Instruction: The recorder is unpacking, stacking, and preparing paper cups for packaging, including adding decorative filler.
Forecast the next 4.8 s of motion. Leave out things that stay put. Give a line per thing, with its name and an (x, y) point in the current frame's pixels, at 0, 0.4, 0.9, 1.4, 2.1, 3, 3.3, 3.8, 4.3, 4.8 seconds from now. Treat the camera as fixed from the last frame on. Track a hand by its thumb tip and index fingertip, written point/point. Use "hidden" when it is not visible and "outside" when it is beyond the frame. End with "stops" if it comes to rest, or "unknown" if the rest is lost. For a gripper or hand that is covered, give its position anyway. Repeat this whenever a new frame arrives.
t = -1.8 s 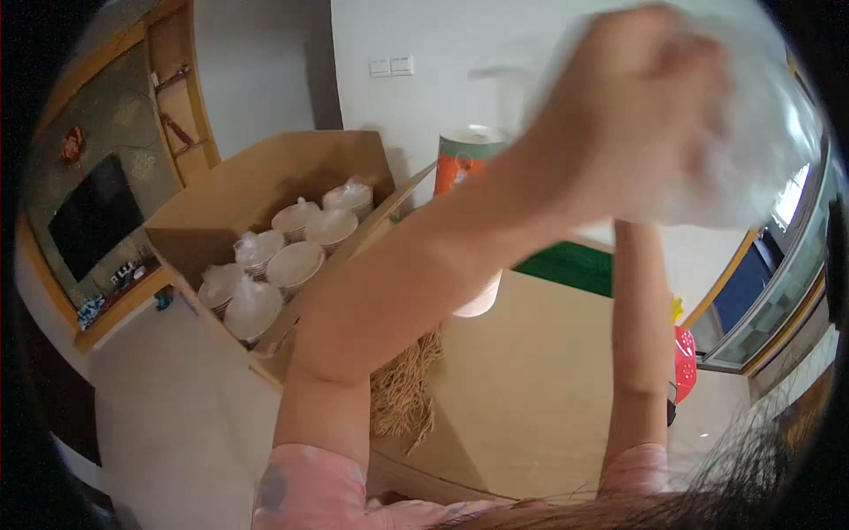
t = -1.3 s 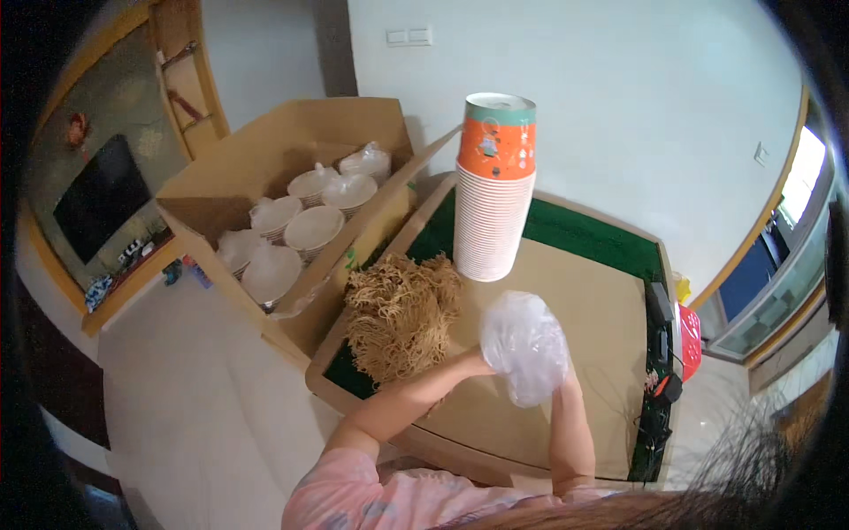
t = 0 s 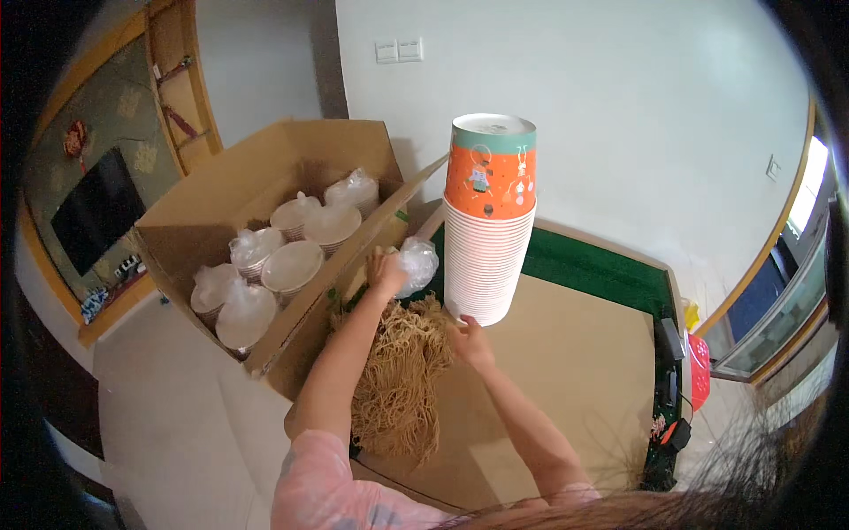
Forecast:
orange paper cup: (492, 167) (492, 167) (492, 167) (492, 167) (505, 86) (531, 446) stops
single piece of tan twine: hidden hidden hidden hidden hidden hidden hidden (390, 388) (438, 499) (463, 507)
left hand: (400, 268)/(398, 261) (416, 278)/(419, 270) (415, 262)/(410, 246) (488, 186)/(459, 155) (489, 86)/(449, 52) (397, 434)/(401, 430) (394, 421)/(390, 417) (376, 345)/(377, 343) (433, 480)/(433, 474) (446, 509)/(443, 503)
right hand: (447, 329)/(461, 320) (424, 344)/(434, 323) (457, 327)/(465, 302) (533, 148)/(537, 123) (585, 122)/(587, 36) (590, 451)/(602, 433) (520, 498)/(517, 491) (464, 521)/(459, 516) (450, 505)/(435, 496) (507, 498)/(500, 500)

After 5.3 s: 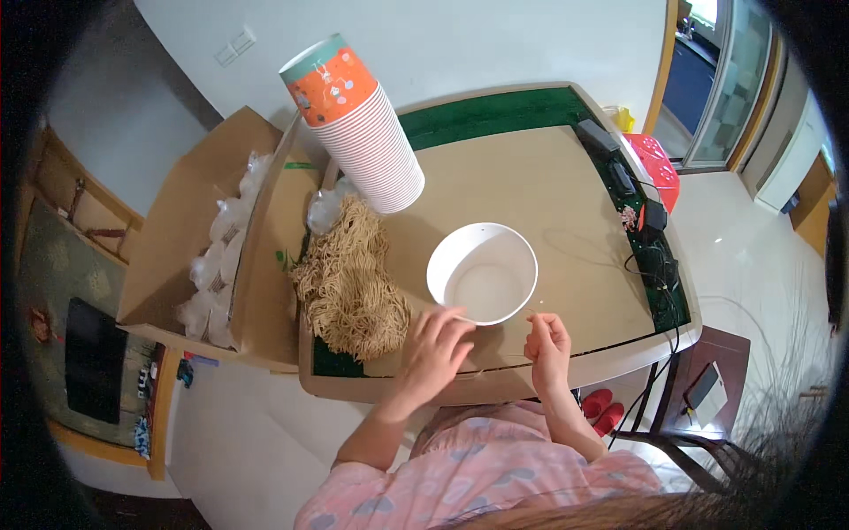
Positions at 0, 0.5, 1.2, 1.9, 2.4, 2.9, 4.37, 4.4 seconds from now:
orange paper cup: (483, 274) (492, 228) (491, 236) (491, 236) (491, 236) (491, 236) (491, 245) (490, 246)
single piece of tan twine: (511, 366) (488, 322) (526, 289) (517, 306) (516, 311) (519, 312) (521, 277) (521, 274)
left hand: (471, 343)/(468, 330) (520, 267)/(519, 259) (522, 282)/(519, 277) (514, 306)/(514, 304) (513, 303)/(505, 312) (517, 308)/(513, 308) (513, 274)/(514, 272) (513, 274)/(515, 273)
right hand: (539, 316)/(533, 321) (540, 265)/(534, 264) (540, 293)/(531, 293) (524, 315)/(524, 309) (520, 315)/(521, 313) (525, 314)/(526, 313) (536, 283)/(536, 260) (534, 282)/(535, 257)

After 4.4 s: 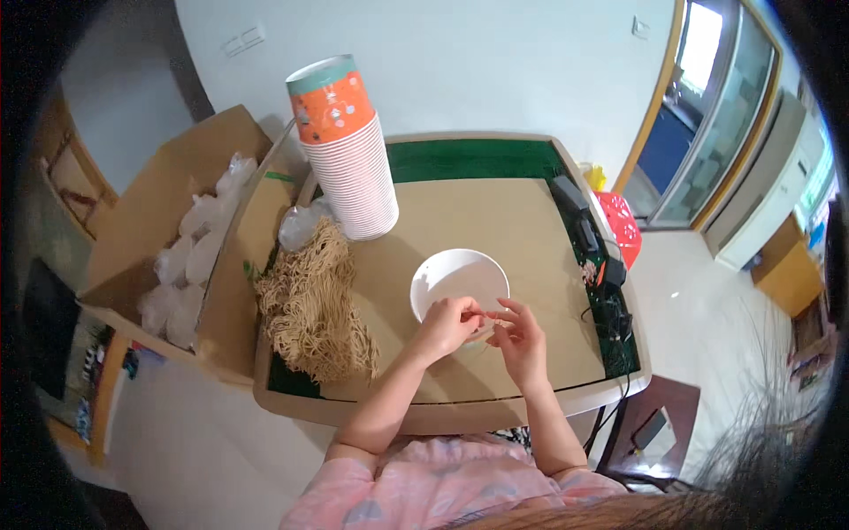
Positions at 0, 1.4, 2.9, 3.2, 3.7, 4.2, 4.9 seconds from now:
orange paper cup: (459, 288) (462, 292) (449, 314) stops
single piece of tan twine: (486, 317) (493, 322) (505, 339) (502, 333) stops
left hand: (477, 316)/(479, 315) (501, 313)/(501, 320) (496, 342)/(494, 339) (495, 336)/(492, 335) (495, 331)/(492, 330) stops
right hand: (497, 325)/(500, 303) (497, 325)/(497, 321) (513, 330)/(509, 334) stops

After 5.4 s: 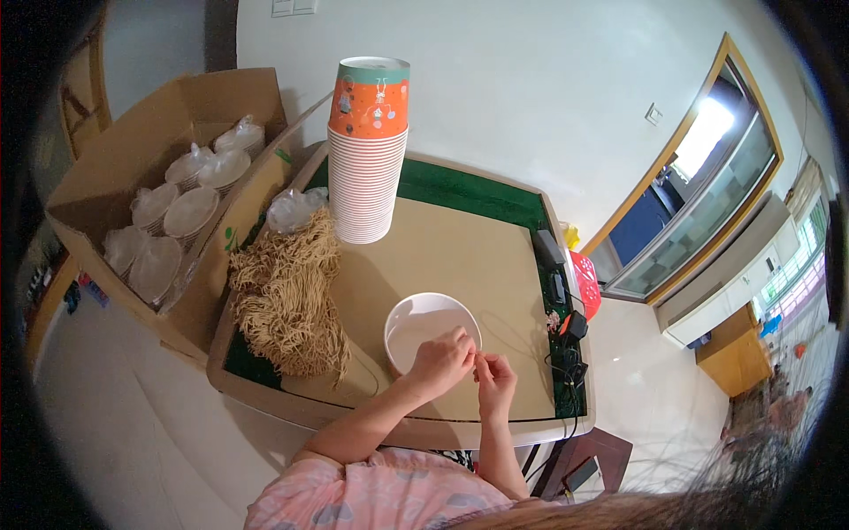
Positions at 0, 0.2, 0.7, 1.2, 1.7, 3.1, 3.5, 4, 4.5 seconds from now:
single piece of tan twine: (475, 356) (475, 356) (475, 359) (473, 359) (473, 358) (459, 351) (464, 353) (461, 351) (457, 348)
left hand: (469, 356)/(466, 353) (469, 357)/(465, 354) (469, 356)/(467, 353) (469, 358)/(467, 356) (469, 359)/(465, 356) (454, 353)/(461, 342) (460, 354)/(468, 349) (452, 351)/(452, 347) (450, 346)/(450, 339)
right hand: (478, 359)/(476, 360) (479, 358)/(478, 358) (483, 357)/(478, 359) (481, 358)/(476, 359) (479, 358)/(474, 358) (465, 356)/(466, 353) (468, 357)/(468, 353) (470, 355)/(471, 350) (458, 353)/(460, 346)

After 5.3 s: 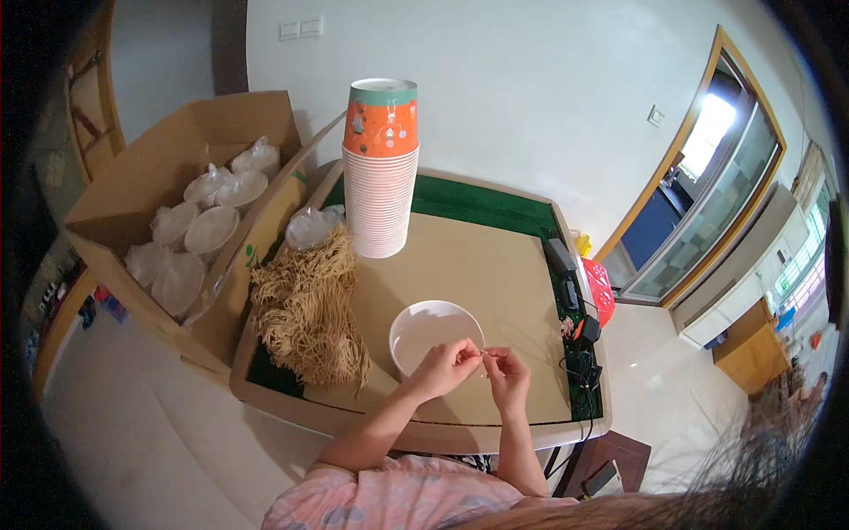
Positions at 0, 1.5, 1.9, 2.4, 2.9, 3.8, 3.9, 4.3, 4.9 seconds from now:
orange paper cup: (435, 338) (450, 318) (448, 322) (436, 330) (463, 333) stops
single piece of tan twine: (483, 354) (454, 304) (454, 303) (450, 305) (428, 275) (438, 321) (435, 325) (428, 342) (428, 344)
left hand: (482, 365)/(474, 357) (424, 328)/(440, 319) (419, 329)/(436, 310) (410, 310)/(429, 299) (396, 270)/(412, 256) (431, 396)/(442, 387) (423, 388)/(429, 377) (463, 391)/(466, 382) (456, 377)/(452, 393)
right hand: (485, 357)/(486, 354) (461, 343)/(457, 331) (470, 368)/(463, 365) (481, 349)/(484, 336) (467, 298)/(466, 281) (511, 376)/(511, 363) (499, 384)/(504, 368) (471, 398)/(484, 372) (468, 395)/(471, 394)

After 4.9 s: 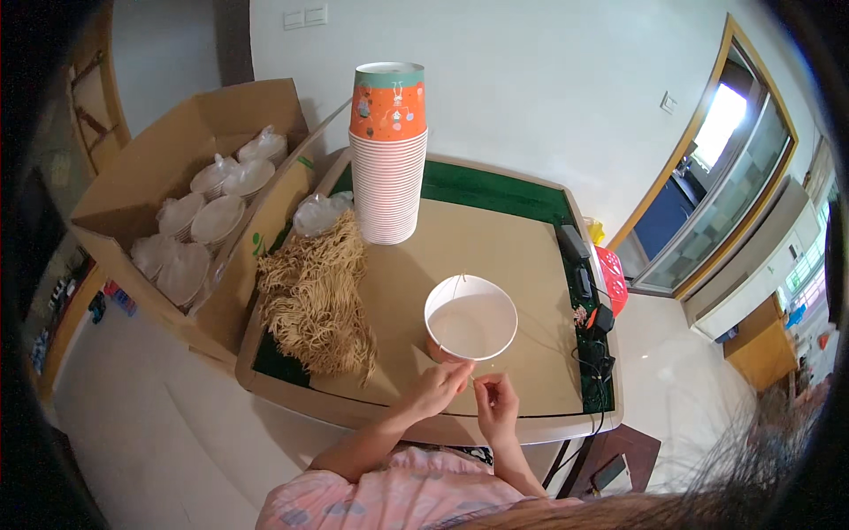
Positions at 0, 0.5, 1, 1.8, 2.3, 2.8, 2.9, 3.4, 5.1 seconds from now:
single piece of tan twine: (438, 331) (443, 331) (462, 377) (444, 308) (446, 307) (443, 330) (441, 330) (441, 316) (417, 319)
left hand: (466, 366)/(461, 382) (468, 376)/(463, 378) (470, 343)/(474, 341) (474, 354)/(478, 352) (478, 347)/(476, 343) (470, 380)/(466, 370) (467, 372)/(462, 365) (479, 356)/(478, 352) (471, 341)/(466, 346)
right hand: (478, 385)/(481, 383) (475, 383)/(477, 381) (481, 371)/(482, 376) (480, 363)/(480, 370) (490, 358)/(496, 348) (484, 350)/(485, 349) (481, 352)/(482, 352) (485, 351)/(484, 350) (476, 357)/(477, 352)

